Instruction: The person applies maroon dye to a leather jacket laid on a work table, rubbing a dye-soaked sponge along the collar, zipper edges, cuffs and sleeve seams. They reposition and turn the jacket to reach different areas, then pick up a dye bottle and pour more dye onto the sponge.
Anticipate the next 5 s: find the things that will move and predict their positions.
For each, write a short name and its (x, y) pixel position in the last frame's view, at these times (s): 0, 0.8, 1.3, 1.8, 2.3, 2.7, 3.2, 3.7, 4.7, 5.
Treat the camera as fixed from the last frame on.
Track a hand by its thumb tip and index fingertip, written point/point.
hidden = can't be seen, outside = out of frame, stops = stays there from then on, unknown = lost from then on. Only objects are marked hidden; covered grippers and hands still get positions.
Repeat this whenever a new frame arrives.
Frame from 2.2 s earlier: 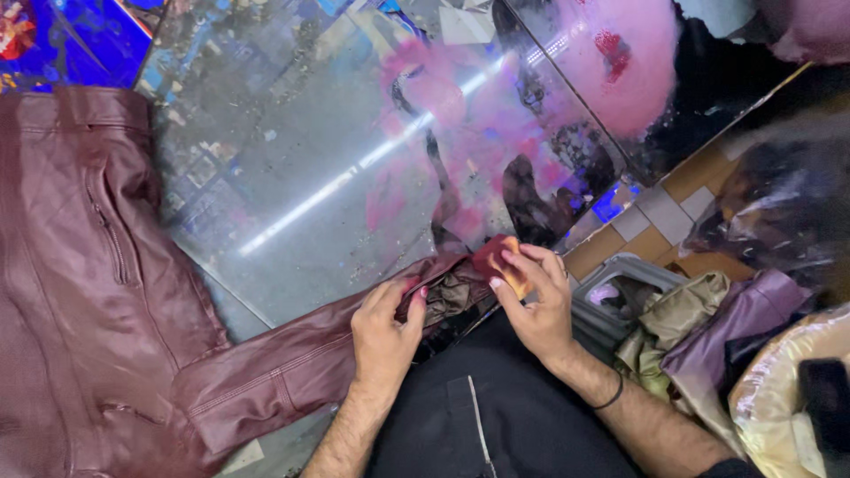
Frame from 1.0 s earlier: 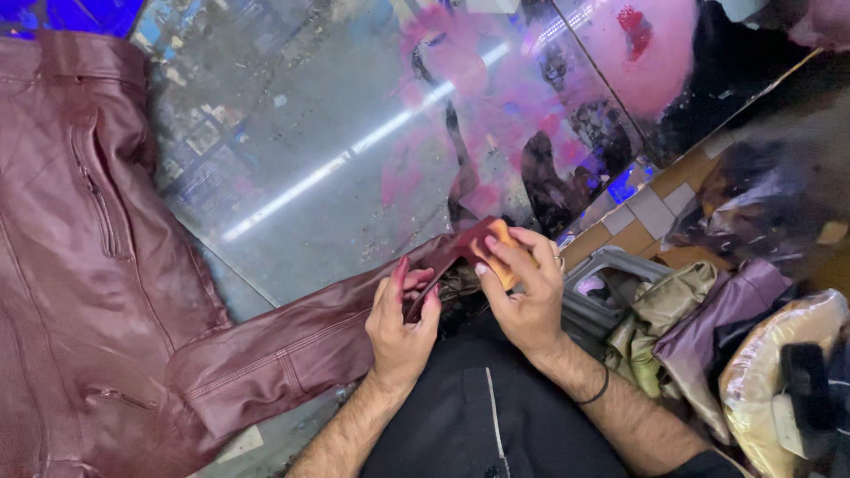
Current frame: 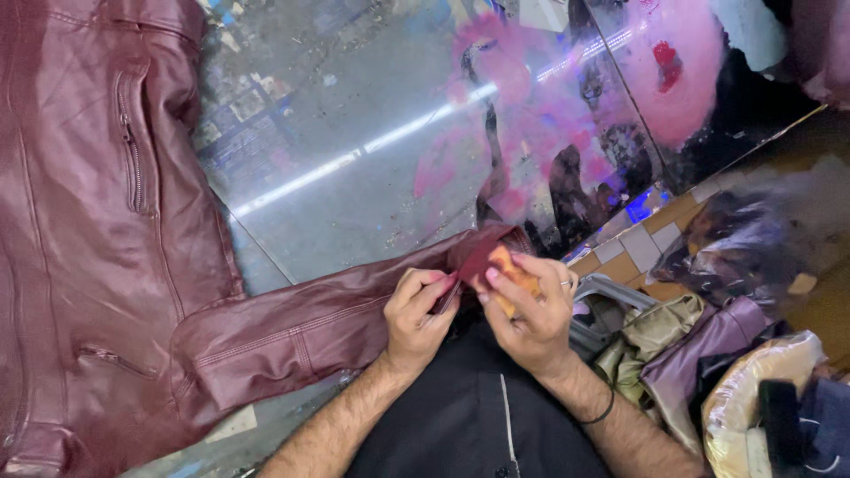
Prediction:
maroon leather jacket: (100, 252) (101, 249) (100, 248) (100, 255) (93, 268) (102, 263) (123, 266) (123, 265) (132, 245) (132, 237)
dye-stained orange sponge: (498, 274) (482, 296) (501, 281) (509, 282) (578, 254) (583, 273) (587, 269) (605, 265) (644, 257) (673, 285)
left hand: (456, 293)/(450, 276) (464, 304)/(454, 280) (464, 295)/(459, 273) (485, 284)/(478, 256) (485, 275)/(483, 247) (516, 251)/(520, 237) (534, 251)/(523, 211) (531, 253)/(520, 215) (518, 252)/(544, 212) (521, 251)/(582, 223)
right hand: (488, 291)/(495, 268) (480, 317)/(480, 300) (492, 306)/(495, 291) (508, 300)/(520, 278) (566, 274)/(587, 250) (572, 288)/(602, 270) (570, 274)/(572, 270) (580, 272)/(587, 268) (620, 266)/(654, 254) (650, 297)/(689, 288)

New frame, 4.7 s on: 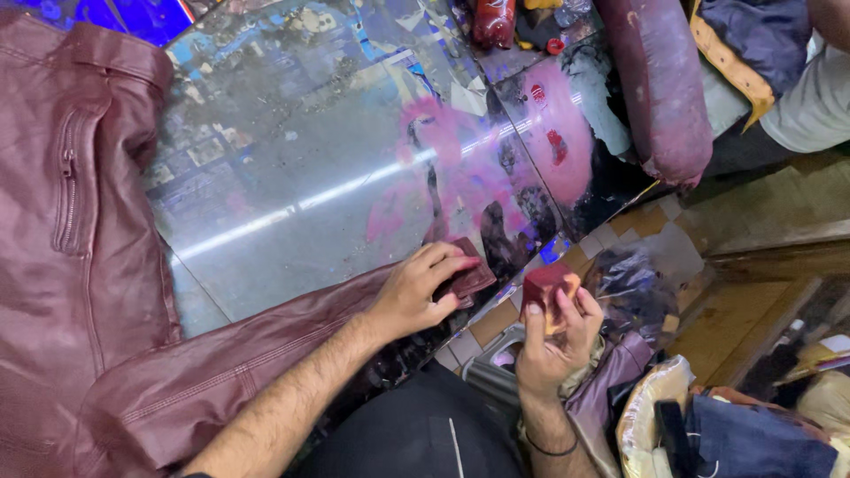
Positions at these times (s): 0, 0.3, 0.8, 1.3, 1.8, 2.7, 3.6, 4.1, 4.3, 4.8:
maroon leather jacket: (66, 285) (70, 277) (59, 276) (54, 295) (56, 307) (59, 306) (30, 285) outside outside outside
dye-stained orange sponge: (550, 295) (572, 318) (532, 329) (512, 284) (502, 294) (504, 300) (534, 248) (485, 173) (455, 150) hidden
left hand: (451, 296)/(472, 259) (453, 296)/(501, 269) (468, 269)/(473, 257) (478, 267)/(488, 270) (482, 266)/(491, 268) (473, 266)/(482, 268) (450, 273)/(462, 268) (421, 296)/(419, 250) (329, 296)/(298, 271) outside
right hand: (533, 304)/(557, 292) (558, 330)/(584, 319) (518, 345)/(552, 333) (505, 300)/(530, 303) (502, 307)/(519, 307) (502, 300)/(525, 308) (517, 263)/(573, 244) (481, 190)/(516, 157) (446, 166)/(468, 129) (369, 165)/(374, 136)

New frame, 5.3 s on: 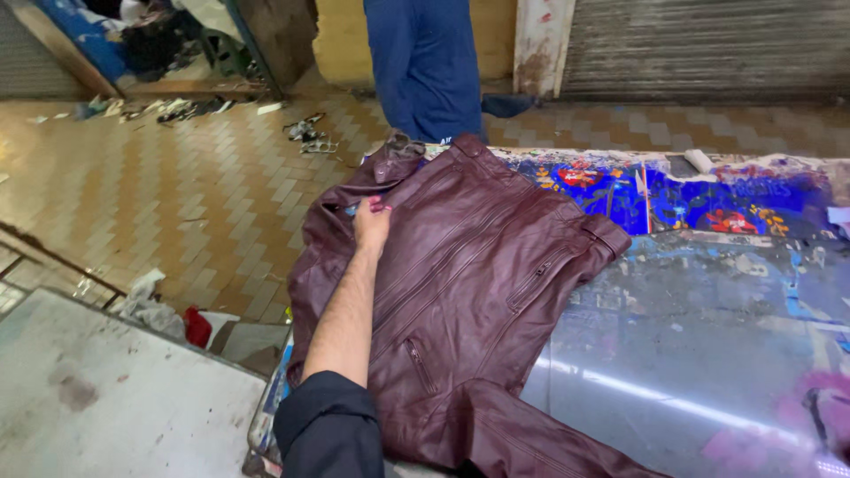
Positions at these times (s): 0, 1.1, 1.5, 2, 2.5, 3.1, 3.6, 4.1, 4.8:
maroon leather jacket: (452, 292) (478, 300) (474, 307) (458, 309) (452, 323) (450, 334) (447, 335) (455, 322) (455, 322)
left hand: (394, 197)/(381, 187) (460, 194)/(480, 180) outside outside outside outside outside/(643, 464) outside outside
right hand: outside/(647, 451) (649, 356)/(674, 315) (632, 433)/(589, 398) outside/(626, 433) outside/(680, 440) outside/(845, 467) outside outside outside

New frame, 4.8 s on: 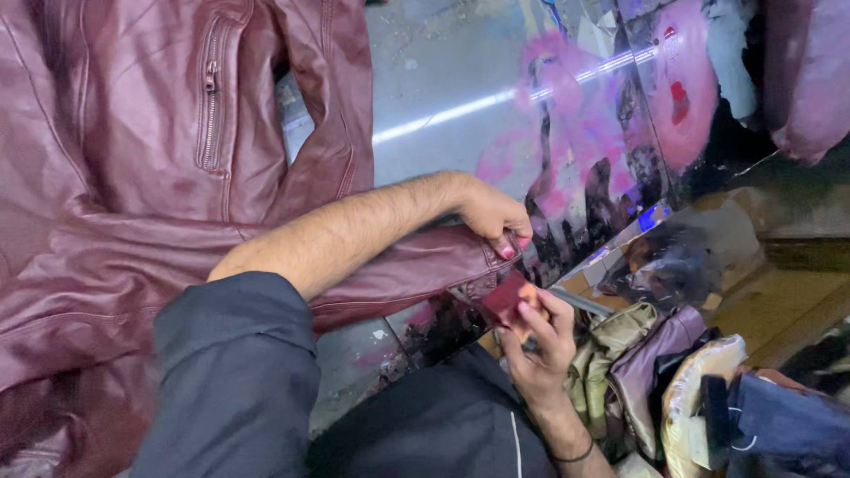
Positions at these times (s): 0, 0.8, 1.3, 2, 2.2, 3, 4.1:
maroon leather jacket: (146, 199) (161, 208) (155, 203) (161, 192) (153, 189) (141, 163) (232, 155)
dye-stained orange sponge: (511, 300) (464, 297) (560, 264) (554, 234) (518, 259) (550, 243) (717, 115)
left hand: (505, 262)/(509, 256) (526, 255)/(527, 251) (524, 247)/(528, 249) (509, 235)/(517, 232) (505, 235)/(514, 233) (480, 229)/(496, 208) (462, 291)/(469, 262)
right hand: (504, 326)/(525, 305) (489, 304)/(488, 291) (545, 277)/(565, 264) (537, 260)/(545, 250) (508, 282)/(507, 273) (503, 262)/(503, 251) (642, 143)/(658, 123)

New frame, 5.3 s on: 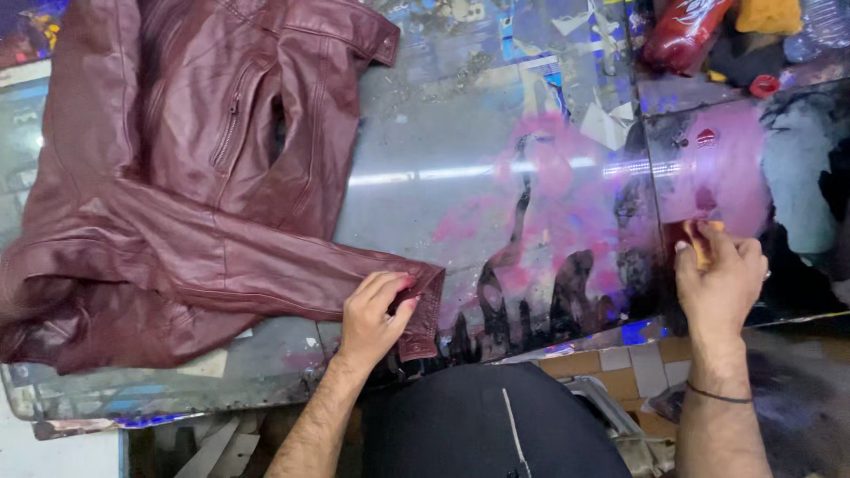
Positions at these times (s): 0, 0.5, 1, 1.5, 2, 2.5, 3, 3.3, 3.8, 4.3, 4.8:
dye-stained orange sponge: (700, 240) (465, 289) (454, 308) (446, 324) (484, 315) (527, 329) (533, 301) (492, 282) (444, 242) (439, 261) (436, 284)
left hand: (411, 298)/(409, 280) (411, 307)/(409, 293) (413, 318)/(412, 305) (415, 320)/(415, 308) (410, 314)/(409, 303) (425, 339)/(418, 326) (424, 340)/(433, 316) (400, 323)/(389, 321) (354, 330)/(350, 324) (353, 343)/(350, 334) (378, 343)/(368, 334)
right hand: (681, 246)/(701, 231) (459, 316)/(469, 288) (445, 327)/(453, 307) (446, 332)/(456, 315) (468, 325)/(486, 308) (525, 336)/(545, 315) (539, 310)/(557, 284) (494, 301)/(502, 266) (443, 264)/(441, 239) (439, 272)/(434, 248) (434, 307)/(430, 277)

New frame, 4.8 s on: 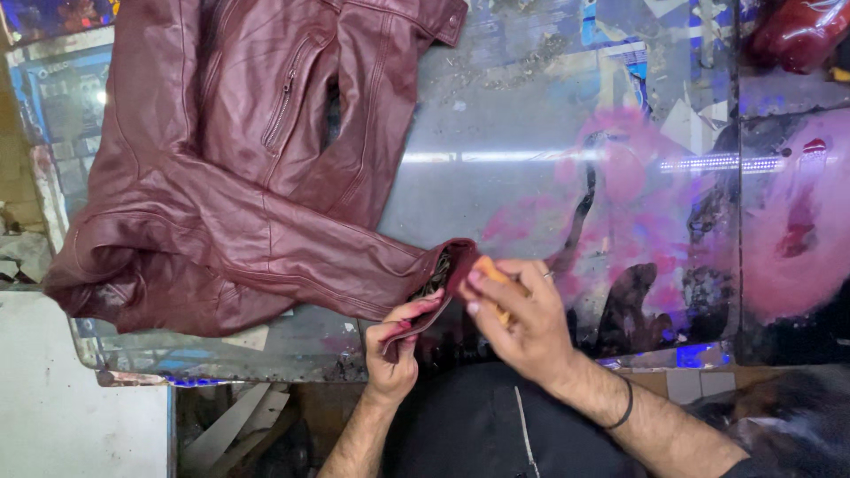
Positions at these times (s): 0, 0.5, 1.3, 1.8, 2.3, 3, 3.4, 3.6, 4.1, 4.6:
dye-stained orange sponge: (481, 283) (483, 284) (484, 318) (512, 318) (470, 363) (489, 358) (495, 360) (519, 351) (533, 359) (548, 355)
left hand: (414, 335)/(405, 324) (417, 333)/(408, 324) (442, 325)/(431, 320) (452, 328)/(443, 320) (442, 343)/(442, 332) (443, 347)/(445, 334) (452, 344)/(460, 329) (468, 336)/(475, 319) (495, 339)/(480, 295) (493, 342)/(481, 304)
right hand: (476, 306)/(476, 276) (480, 307)/(477, 280) (480, 339)/(477, 314) (499, 337)/(508, 313) (464, 375)/(474, 355) (469, 376)/(477, 360) (478, 379)/(490, 361) (503, 369)/(518, 359) (522, 365)/(526, 356) (529, 365)/(530, 351)

